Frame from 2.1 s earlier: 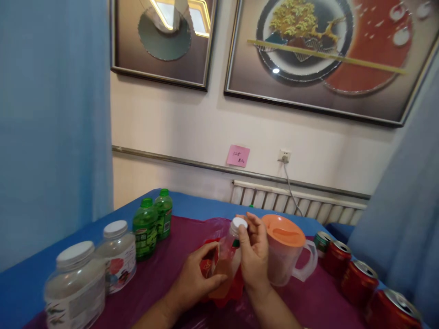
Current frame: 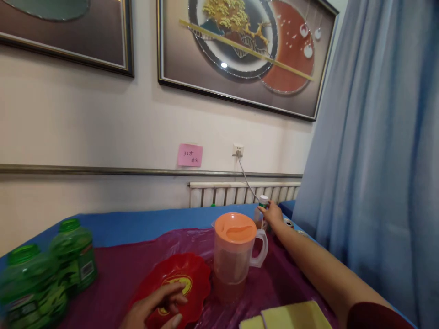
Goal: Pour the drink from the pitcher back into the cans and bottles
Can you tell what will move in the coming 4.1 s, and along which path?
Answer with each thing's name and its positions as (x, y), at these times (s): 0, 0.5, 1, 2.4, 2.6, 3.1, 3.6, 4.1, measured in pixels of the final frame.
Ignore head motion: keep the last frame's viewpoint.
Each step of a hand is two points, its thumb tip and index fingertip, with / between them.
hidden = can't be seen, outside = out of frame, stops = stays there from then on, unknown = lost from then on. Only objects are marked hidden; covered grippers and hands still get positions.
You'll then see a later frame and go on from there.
small bottle with white leaf-print label: outside outside hidden (177, 275) (176, 289) stops
white bottle cap: outside outside outside (206, 283) (201, 293) (200, 287) stops
right hand: (260, 206)/(266, 204) (273, 264)/(273, 248) unknown

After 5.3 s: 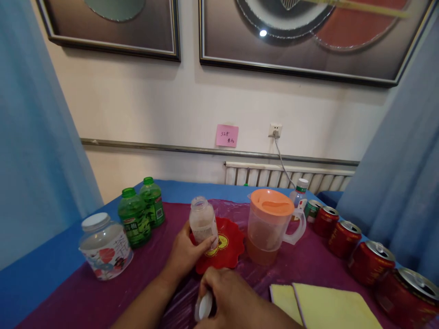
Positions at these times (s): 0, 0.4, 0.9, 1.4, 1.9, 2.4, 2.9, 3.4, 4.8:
small bottle with white leaf-print label: (204, 227) (206, 226) (209, 227) (209, 226) (209, 229) (212, 230) (215, 232) stops
clear pitcher with orange lid: (266, 227) (266, 227) (266, 227) (266, 227) (265, 227) (265, 216) (265, 202) stops
left hand: (213, 236)/(204, 222) (214, 237)/(205, 221) (216, 239)/(207, 221) (215, 238)/(207, 221) (214, 241)/(205, 218) (214, 245)/(209, 224) (217, 252)/(211, 225) (216, 254)/(210, 225) (216, 256)/(212, 226)
right hand: outside/(203, 300) outside/(197, 308) outside/(200, 307) (210, 308)/(205, 282) (293, 213)/(292, 222) unknown

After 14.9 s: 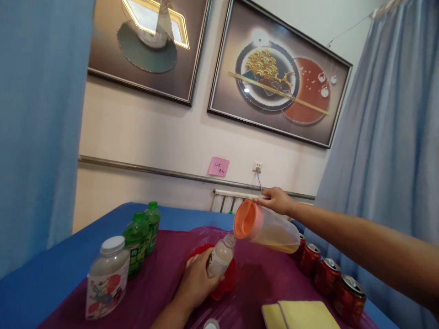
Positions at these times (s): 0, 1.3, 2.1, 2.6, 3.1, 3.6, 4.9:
small bottle with white leaf-print label: (221, 258) (221, 259) (222, 261) (222, 260) (222, 260) (222, 261) (214, 252)
clear pitcher with orange lid: (267, 228) (267, 228) (267, 229) (267, 229) (266, 229) (266, 231) (259, 247)
left hand: (219, 279)/(217, 250) (219, 280)/(218, 251) (220, 281)/(219, 252) (220, 281)/(219, 252) (220, 283)/(219, 252) (221, 283)/(219, 252) (220, 264)/(212, 246)
right hand: (252, 200)/(270, 203) (253, 201)/(271, 203) (252, 202)/(270, 204) (252, 202)/(270, 205) (252, 203)/(270, 205) (251, 203)/(269, 205) (279, 223)/(282, 239)

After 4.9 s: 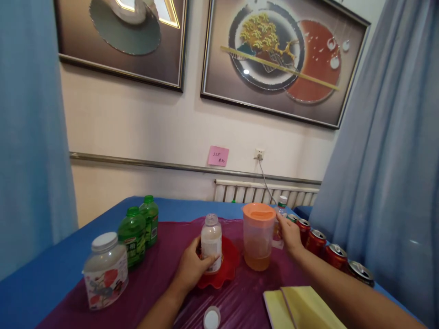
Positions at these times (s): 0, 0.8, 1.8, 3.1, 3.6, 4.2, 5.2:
small bottle with white leaf-print label: (211, 244) (212, 241) (215, 245) (220, 250) stops
white bottle cap: (212, 318) (212, 318) hidden (229, 225) (230, 227) stops
left hand: (218, 256)/(210, 238) (219, 250)/(209, 235) (221, 257)/(211, 236) (218, 271)/(219, 240) (219, 272)/(221, 240) stops
right hand: (278, 213)/(283, 229) (225, 312)/(226, 296) (195, 321)/(202, 313) (230, 229)/(226, 223) (231, 229)/(227, 223) (228, 231)/(229, 224) (229, 233)/(233, 221)

